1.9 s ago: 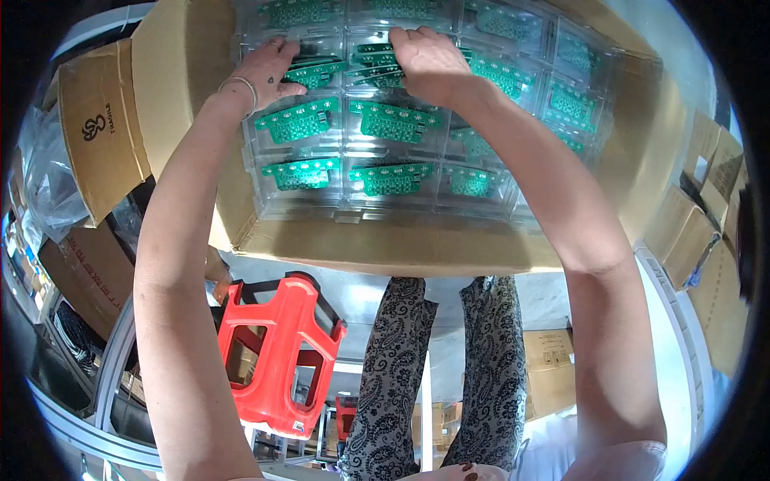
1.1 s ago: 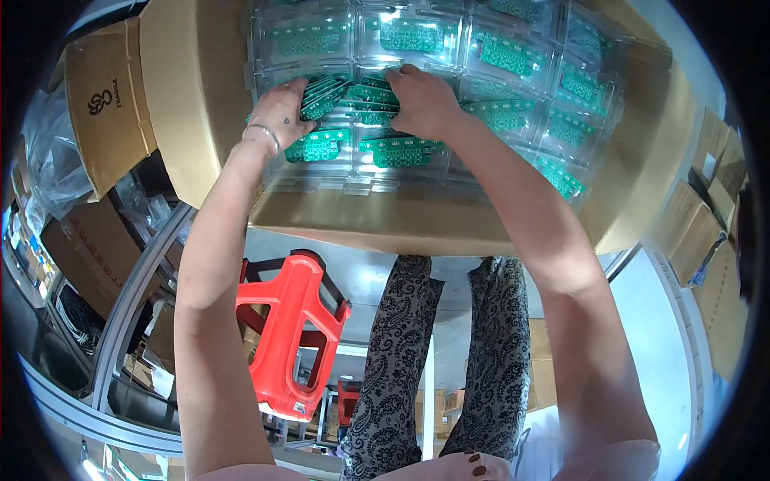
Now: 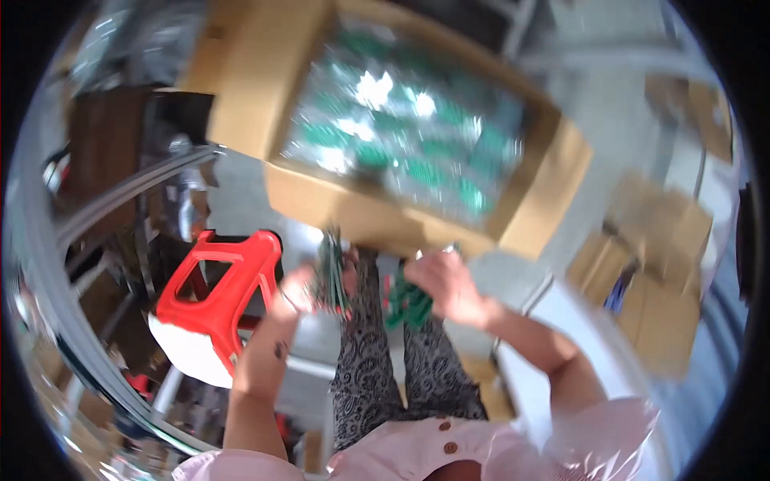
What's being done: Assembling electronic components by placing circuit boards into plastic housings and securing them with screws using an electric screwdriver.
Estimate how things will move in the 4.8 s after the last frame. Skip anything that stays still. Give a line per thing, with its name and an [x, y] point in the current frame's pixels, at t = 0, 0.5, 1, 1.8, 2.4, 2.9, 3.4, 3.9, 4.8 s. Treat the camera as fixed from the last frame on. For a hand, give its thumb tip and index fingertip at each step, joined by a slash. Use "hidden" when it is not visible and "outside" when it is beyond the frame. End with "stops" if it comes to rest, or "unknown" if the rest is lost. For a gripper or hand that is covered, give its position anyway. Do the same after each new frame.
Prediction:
stack of green circuit boards: [331, 274] outside outside outside outside outside [266, 473] stops
stack of green circuit boards: [407, 301] outside outside [254, 480] [255, 480] stops
left hand: [309, 269]/[348, 258] outside/[309, 479] outside outside/[259, 480] outside outside [268, 479]/[271, 472] [270, 471]/[266, 480] [272, 475]/[266, 478]
right hand: [426, 289]/[412, 274] outside outside outside/[257, 475] outside outside [256, 474]/[253, 468] [253, 472]/[247, 467] [256, 480]/[256, 479]

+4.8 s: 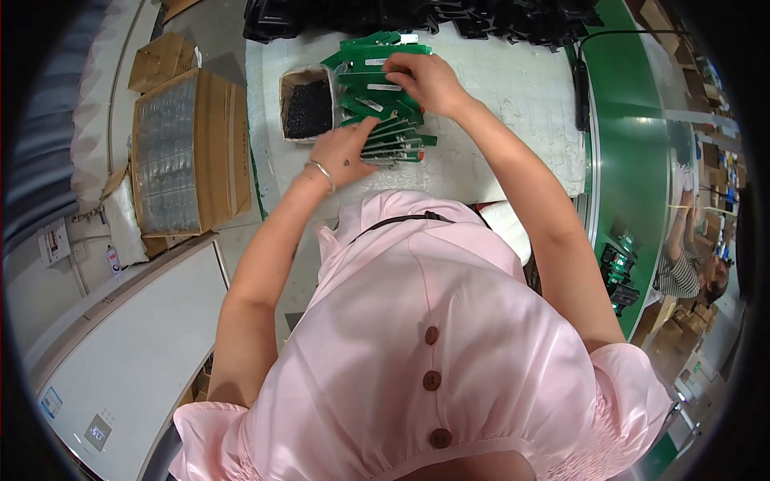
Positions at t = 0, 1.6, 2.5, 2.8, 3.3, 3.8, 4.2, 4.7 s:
left hand: [375, 164]/[376, 122] [451, 200]/[480, 178] [448, 199]/[478, 176] [449, 200]/[470, 181] [486, 154]/[496, 141] outside outside outside
right hand: [393, 77]/[393, 73] [585, 276]/[580, 260] [470, 215]/[467, 217] [496, 180]/[492, 175] [475, 152]/[472, 143] [600, 19]/[595, 11] outside outside

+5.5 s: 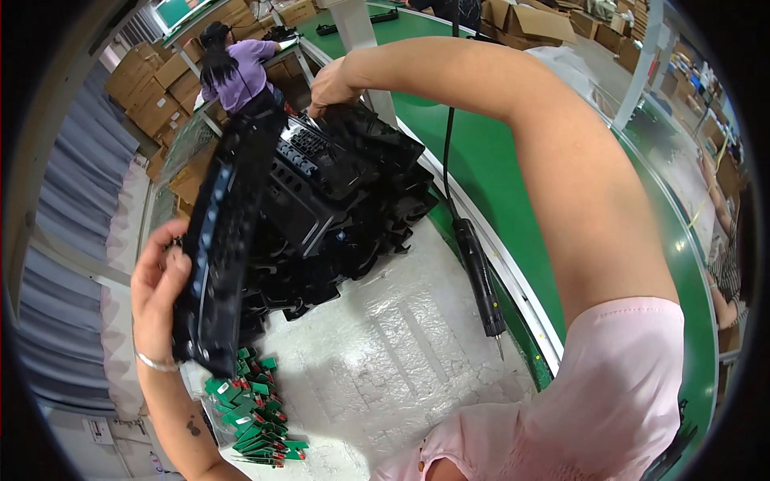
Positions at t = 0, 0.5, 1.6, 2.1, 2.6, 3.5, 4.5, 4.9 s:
black plastic housing: [223, 240] [393, 399] [436, 439] stops
black plastic housing: [331, 142] [225, 147] [392, 395] [411, 419] [411, 419] [411, 419] [413, 409] [414, 411]
black plastic housing: hidden hidden [350, 367] [399, 394] [386, 391] stops
black plastic housing: hidden hidden hidden [289, 213] [277, 194] [363, 341] [370, 345] [366, 351]
left hand: [188, 259]/[186, 225] [352, 409]/[365, 387] [331, 387]/[311, 351] [366, 402]/[359, 368] [318, 221]/[264, 176] [331, 348]/[340, 320] [343, 397]/[320, 372] [370, 400]/[355, 381]
right hand: [342, 100]/[325, 108] [246, 78]/[235, 79] [442, 339]/[423, 336] [449, 323]/[441, 317] [306, 137]/[322, 116] [474, 244]/[462, 236] [453, 333]/[451, 300] [401, 387]/[382, 375]

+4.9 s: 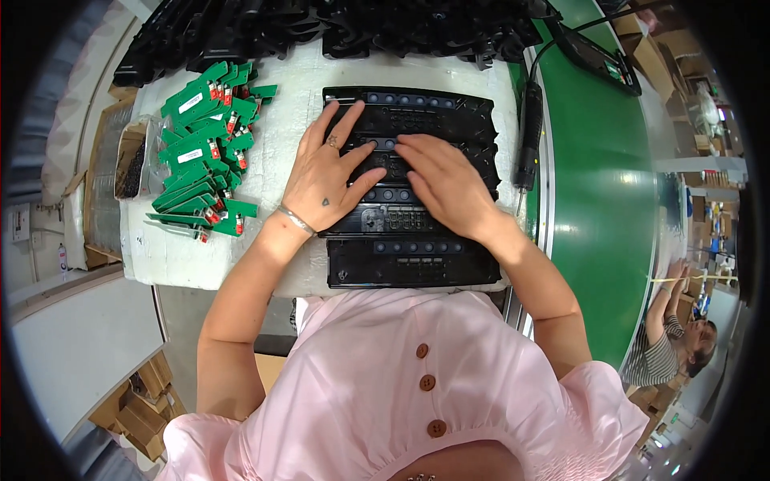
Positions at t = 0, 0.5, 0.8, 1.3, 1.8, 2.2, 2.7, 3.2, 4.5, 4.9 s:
stack of green circuit boards: [192, 202] [192, 202] [192, 202] [192, 202] [192, 202] [192, 202] [192, 202] [179, 211] hidden hidden
green circuit board: hidden hidden hidden hidden hidden hidden hidden hidden [402, 71] [411, 104]
green circuit board: hidden hidden hidden hidden hidden hidden hidden hidden [315, 193] [302, 135]
left hand: [376, 172]/[369, 144] [396, 143]/[377, 105] [389, 144]/[377, 105] [364, 239]/[360, 198] [363, 248]/[366, 210] [371, 285]/[369, 239] [283, 258]/[261, 232] [190, 264]/[182, 244] [289, 172]/[349, 157] [296, 127]/[323, 101]
right hand: [418, 175]/[408, 149] [437, 117]/[435, 98] [439, 130]/[438, 106] [487, 227]/[490, 198] [441, 248]/[445, 211] [463, 264]/[467, 228] [455, 221]/[454, 188] [198, 231]/[186, 201] [450, 128]/[435, 80] [449, 123]/[437, 96]

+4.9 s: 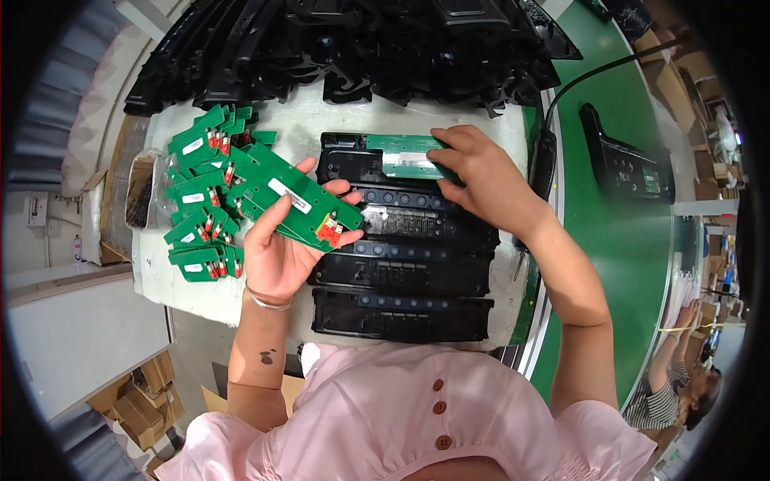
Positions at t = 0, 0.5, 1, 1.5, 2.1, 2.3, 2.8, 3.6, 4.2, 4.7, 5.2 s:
green circuit board: [291, 198] [297, 188] [292, 192] [294, 193] [348, 189] [423, 180] [410, 212] stops
green circuit board: hidden hidden hidden hidden [307, 213] [270, 190] [281, 190] [278, 192] [345, 213] [404, 263] [401, 261]
left hand: [283, 193]/[316, 159] [284, 182]/[326, 155] [276, 188]/[323, 160] [276, 188]/[323, 160] [321, 220]/[349, 169] [262, 178]/[289, 144] [279, 174]/[303, 151] [272, 178]/[303, 150] [318, 220]/[360, 173] [282, 201]/[311, 169] [282, 202]/[311, 170]
right hand: [449, 181]/[438, 152] [443, 184]/[433, 156] [461, 183]/[453, 163] [458, 183]/[453, 166] [381, 232]/[389, 190] [458, 216]/[452, 180] [445, 240]/[441, 212] [449, 237]/[445, 213] [381, 255]/[390, 217] [438, 293]/[435, 266] [443, 286]/[440, 266]

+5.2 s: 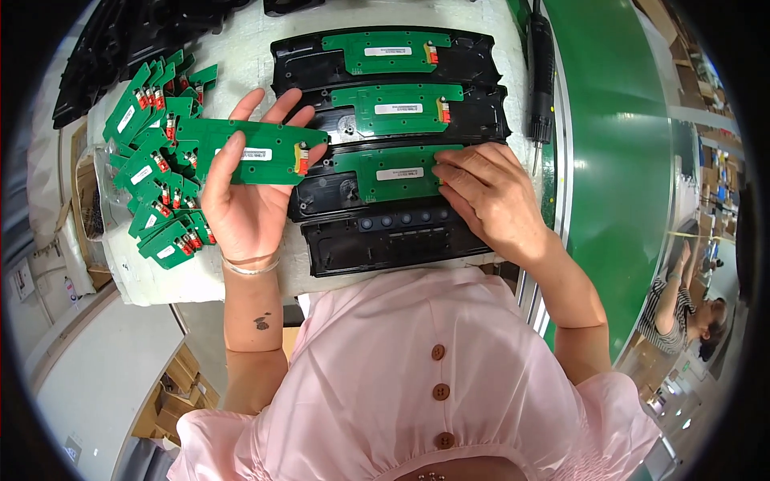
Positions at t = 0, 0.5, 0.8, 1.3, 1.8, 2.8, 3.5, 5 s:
black plastic housing: [395, 239] [395, 239] [395, 239] [400, 240] [404, 236] [407, 228] stops
green circuit board: [250, 153] [346, 182] [418, 232] [409, 237] stops
black corded electric screwdriver: [541, 79] [541, 79] [541, 79] [541, 79] [541, 79] [541, 79] [628, 109] [576, 93]
left hand: [233, 133]/[264, 89] [323, 156]/[372, 107] [287, 215]/[267, 164] [348, 236]/[342, 224] [376, 254]/[369, 236] outside outside [95, 165]/[93, 167]
right hand: [454, 194]/[447, 171] [395, 223]/[399, 180] [459, 255]/[456, 224] [445, 261]/[442, 234] [458, 255]/[457, 234] [555, 69]/[585, 55] [617, 83]/[640, 61] [552, 101]/[569, 71]

